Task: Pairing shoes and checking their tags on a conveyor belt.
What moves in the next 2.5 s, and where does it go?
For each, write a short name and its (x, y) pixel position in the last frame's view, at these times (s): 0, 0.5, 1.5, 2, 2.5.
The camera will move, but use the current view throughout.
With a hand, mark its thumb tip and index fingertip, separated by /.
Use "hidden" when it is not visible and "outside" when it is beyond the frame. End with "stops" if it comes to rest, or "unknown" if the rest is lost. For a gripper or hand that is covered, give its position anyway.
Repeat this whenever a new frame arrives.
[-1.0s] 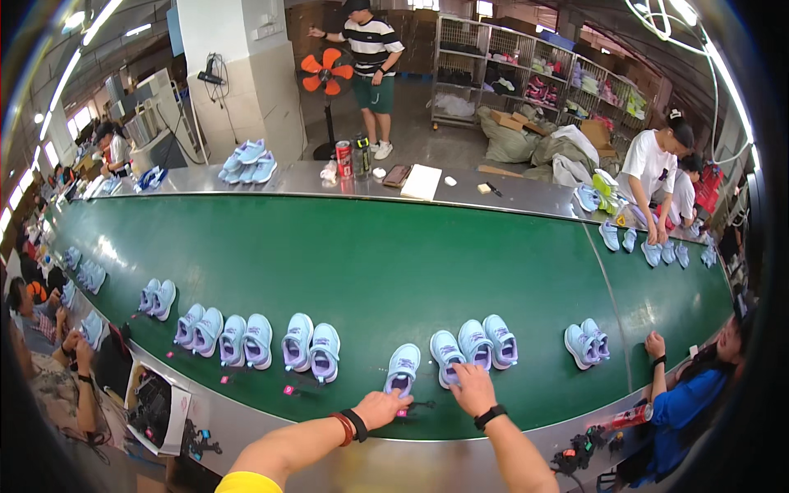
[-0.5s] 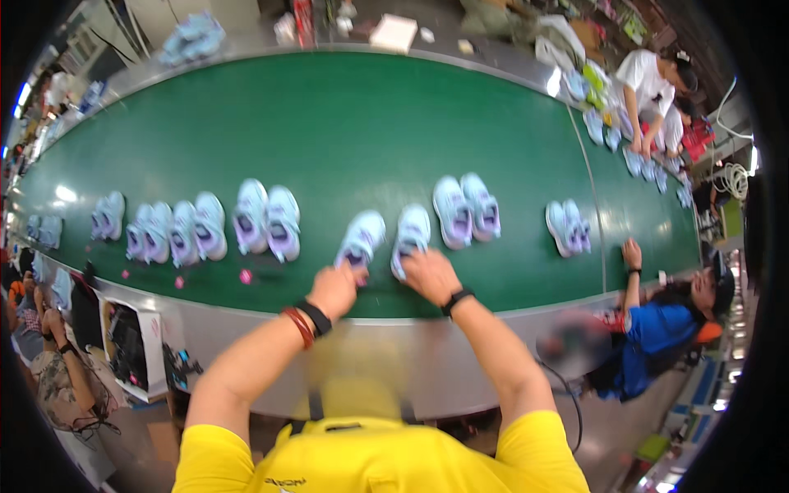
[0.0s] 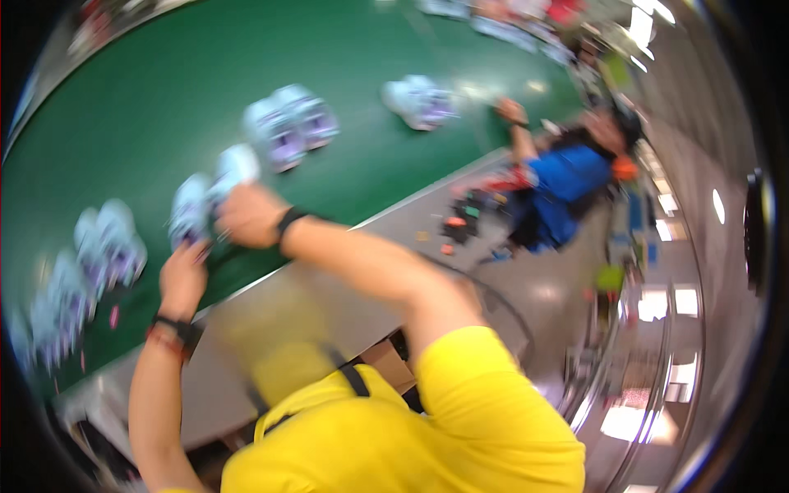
light blue sneaker with purple lining: (190, 211) (154, 219) stops
light blue sneaker with purple lining: (233, 177) (186, 203) stops
left hand: (197, 254)/(205, 245) (164, 280)/(175, 246) (278, 182)/(284, 153) (152, 393)/(139, 383) (176, 427)/(156, 441)
right hand: (233, 231)/(237, 228) (215, 245)/(204, 234) (356, 235)/(354, 232) (300, 270)/(297, 269) (268, 341)/(264, 333)

